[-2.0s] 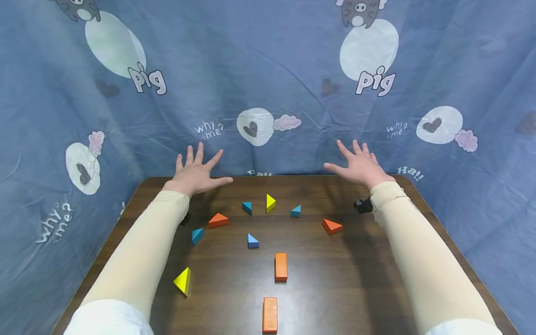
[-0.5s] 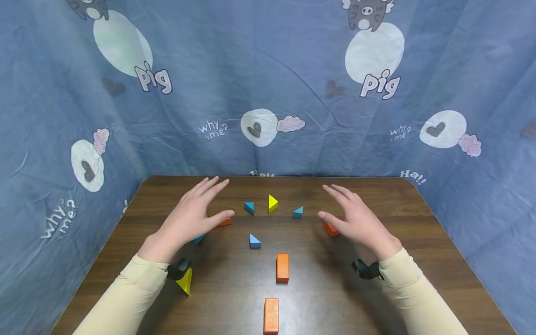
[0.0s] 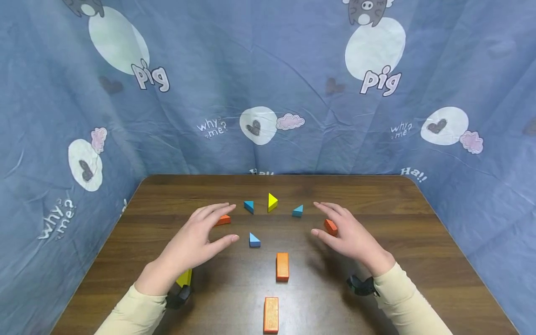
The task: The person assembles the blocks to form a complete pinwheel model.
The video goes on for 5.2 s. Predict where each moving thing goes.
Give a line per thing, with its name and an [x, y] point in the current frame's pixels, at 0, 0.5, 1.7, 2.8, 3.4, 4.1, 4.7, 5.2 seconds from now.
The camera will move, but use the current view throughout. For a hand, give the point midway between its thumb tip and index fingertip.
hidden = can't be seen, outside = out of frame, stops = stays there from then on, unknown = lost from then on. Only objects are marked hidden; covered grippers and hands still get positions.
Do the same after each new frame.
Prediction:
orange rectangular block: [271, 315] [271, 315] [271, 315] [272, 313] [271, 312] [273, 308] [271, 303] [270, 298]
orange rectangular block: [283, 267] [283, 267] [283, 267] [283, 266] [282, 265] [280, 264] [272, 265] [271, 265]
left hand: [229, 222] [242, 247] [254, 292] [261, 311] [261, 311] [262, 306] [261, 301] [259, 297]
right hand: [305, 217] [296, 232] [278, 254] [277, 262] [276, 262] [275, 261] [266, 262] [265, 262]

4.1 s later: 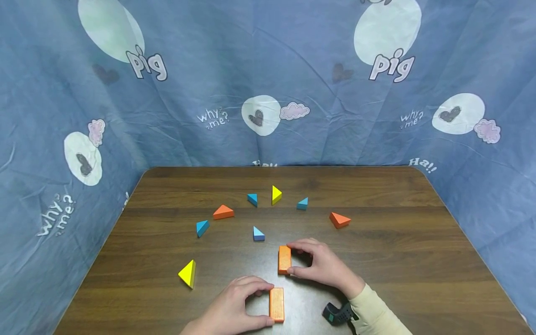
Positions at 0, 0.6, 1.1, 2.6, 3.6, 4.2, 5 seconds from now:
orange rectangular block: [277, 304] [275, 299] [275, 294] stops
orange rectangular block: [285, 260] [276, 261] [275, 260] [274, 261] hidden [274, 263] [274, 263]
left hand: [266, 301] [265, 297] [264, 293] [263, 290] [263, 288] [262, 288] [268, 279]

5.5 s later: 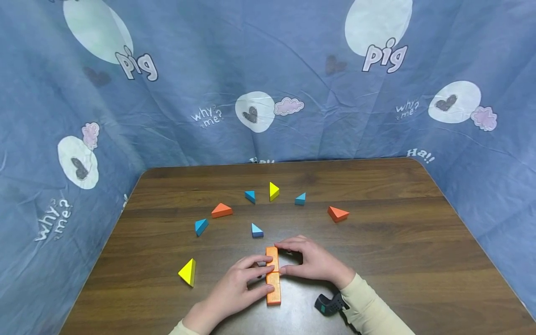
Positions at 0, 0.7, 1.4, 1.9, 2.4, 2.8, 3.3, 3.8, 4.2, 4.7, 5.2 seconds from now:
small light blue triangular block: [256, 232] [256, 232] [256, 232] [256, 232] [256, 232] [255, 231] [256, 231] [262, 231] [268, 233] [269, 240] [269, 242]
right hand: [268, 256] [273, 244] [264, 222] [252, 224] [247, 227] [247, 229] [248, 229] [255, 229] [260, 231] [262, 238] [261, 241]

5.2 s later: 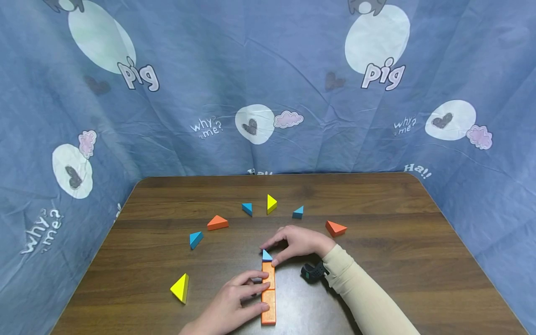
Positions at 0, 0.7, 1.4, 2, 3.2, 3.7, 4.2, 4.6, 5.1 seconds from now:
right hand: [259, 255] [260, 257] [262, 251] [262, 257] [295, 227] [320, 219] [342, 213] [340, 219] [334, 225]

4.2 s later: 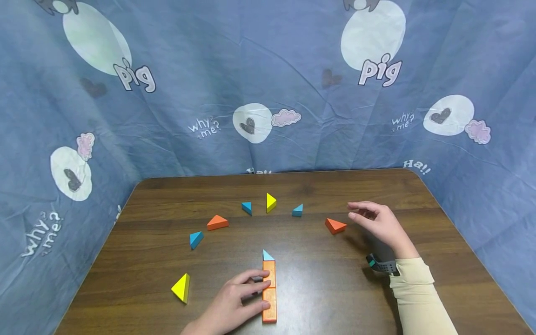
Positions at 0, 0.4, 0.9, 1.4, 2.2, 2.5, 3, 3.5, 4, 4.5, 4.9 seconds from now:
red-orange triangular block: [335, 226] [335, 226] [335, 226] [335, 226] [335, 226] [332, 226] [320, 226] [305, 232] [290, 237] [281, 245] [277, 249]
right hand: [341, 211] [339, 217] [333, 223] [332, 224] [332, 226] [330, 225] [318, 226] [303, 231] [289, 236] [278, 242] [275, 247]

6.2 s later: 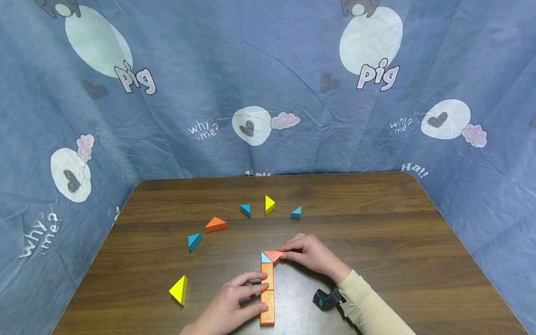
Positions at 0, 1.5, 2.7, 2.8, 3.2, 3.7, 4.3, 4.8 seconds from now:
right hand: [271, 252] [272, 251] [297, 213] [299, 210] [300, 204] [294, 206] [290, 209] [290, 209]

